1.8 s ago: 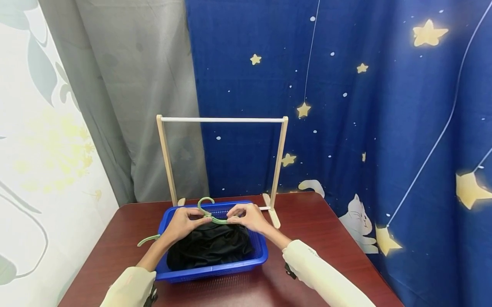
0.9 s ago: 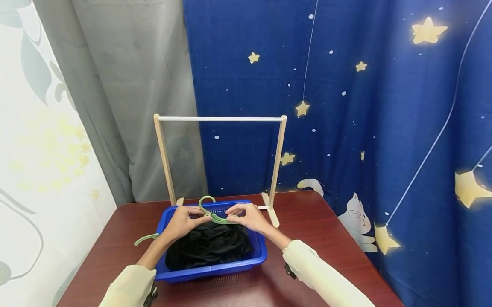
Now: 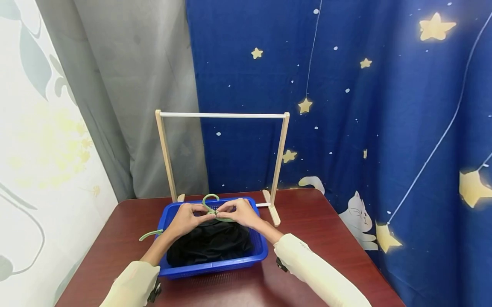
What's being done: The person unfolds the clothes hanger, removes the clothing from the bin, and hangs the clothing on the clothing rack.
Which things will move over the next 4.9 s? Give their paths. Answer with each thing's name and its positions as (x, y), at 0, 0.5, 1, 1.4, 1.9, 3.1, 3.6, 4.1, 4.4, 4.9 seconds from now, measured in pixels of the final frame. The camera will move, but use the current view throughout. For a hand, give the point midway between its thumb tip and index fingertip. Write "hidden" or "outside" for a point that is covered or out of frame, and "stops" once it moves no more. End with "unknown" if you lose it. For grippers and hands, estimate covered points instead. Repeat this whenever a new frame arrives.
green folding clothes hanger: (214, 213) (209, 214) (208, 214) (208, 214) (206, 214) (201, 210) (201, 208) (201, 209) (201, 210) (205, 210)
left hand: (210, 216) (205, 218) (204, 218) (204, 219) (202, 218) (197, 213) (196, 212) (197, 214) (198, 214) (202, 214)
right hand: (212, 215) (217, 206) (225, 200) (232, 199) (242, 198) (257, 205) (258, 209) (258, 216) (257, 216) (249, 212)

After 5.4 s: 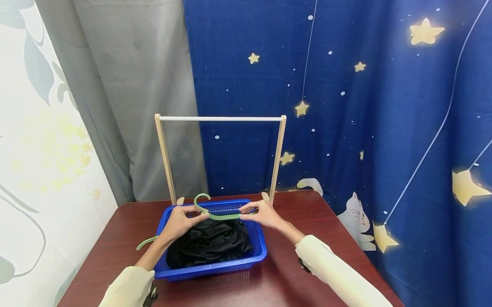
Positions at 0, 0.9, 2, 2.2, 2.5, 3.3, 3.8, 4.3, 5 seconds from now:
green folding clothes hanger: (205, 211) (207, 211) (220, 206) (221, 206) (223, 206) (230, 206) (228, 207) (231, 207) (243, 205)
left hand: (203, 216) (204, 216) (192, 223) (193, 223) (195, 223) (201, 222) (201, 223) (197, 225) (181, 228)
right hand: (236, 214) (225, 217) (239, 212) (240, 212) (238, 211) (227, 209) (223, 210) (225, 209) (237, 208)

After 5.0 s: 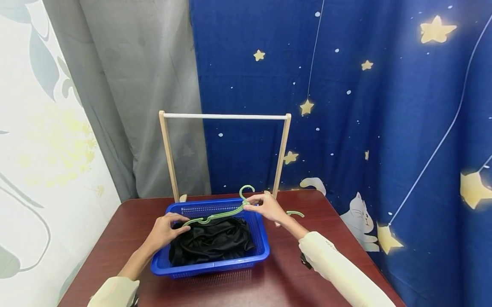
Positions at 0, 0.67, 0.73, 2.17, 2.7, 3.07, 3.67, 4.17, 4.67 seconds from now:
green folding clothes hanger: (246, 204) (251, 205) (251, 205) (245, 204) (245, 204) (249, 202) (244, 202) (238, 204) (233, 204)
left hand: (184, 225) (180, 230) (179, 231) (194, 217) (202, 217) (189, 216) (195, 218) (202, 213) (210, 210)
right hand: (240, 206) (245, 207) (246, 207) (240, 207) (240, 205) (243, 204) (239, 204) (232, 207) (227, 207)

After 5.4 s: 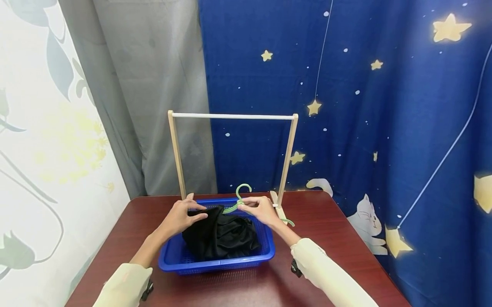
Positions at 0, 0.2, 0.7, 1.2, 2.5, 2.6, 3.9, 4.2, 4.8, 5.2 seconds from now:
green folding clothes hanger: (241, 203) (240, 202) (237, 202) (232, 202) (231, 206) (231, 206) (222, 207) (217, 204) (209, 200) (207, 200)
left hand: (202, 214) (204, 213) (213, 210) (218, 207) (221, 210) (222, 210) (218, 209) (213, 206) (205, 204) (203, 204)
right hand: (234, 206) (234, 206) (231, 204) (226, 205) (227, 210) (227, 210) (233, 208) (237, 209) (241, 218) (240, 219)

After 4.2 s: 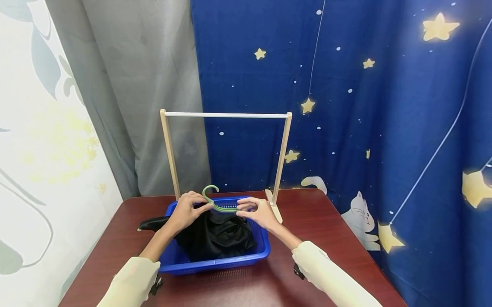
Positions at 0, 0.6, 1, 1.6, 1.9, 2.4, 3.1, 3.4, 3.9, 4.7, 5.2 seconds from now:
green folding clothes hanger: (211, 204) (203, 200) (201, 200) (197, 200) (194, 201) (191, 204) (191, 202) (192, 202) (199, 206) (208, 196) (208, 194)
left hand: (207, 206) (199, 203) (197, 204) (193, 204) (190, 204) (187, 208) (187, 207) (187, 207) (196, 210) (203, 200) (204, 198)
right hand: (232, 208) (236, 217) (235, 218) (233, 220) (238, 214) (248, 204) (252, 198) (254, 195) (249, 191) (221, 186) (217, 187)

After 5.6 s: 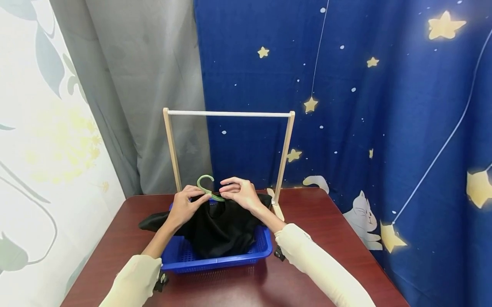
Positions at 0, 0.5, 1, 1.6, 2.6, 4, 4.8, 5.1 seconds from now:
green folding clothes hanger: (208, 193) (206, 194) (207, 195) (205, 194) (211, 195) (216, 197) (222, 191) (220, 186)
right hand: (215, 189) (232, 190) (245, 199) (236, 197) (224, 198) (222, 202) (228, 197) (226, 193)

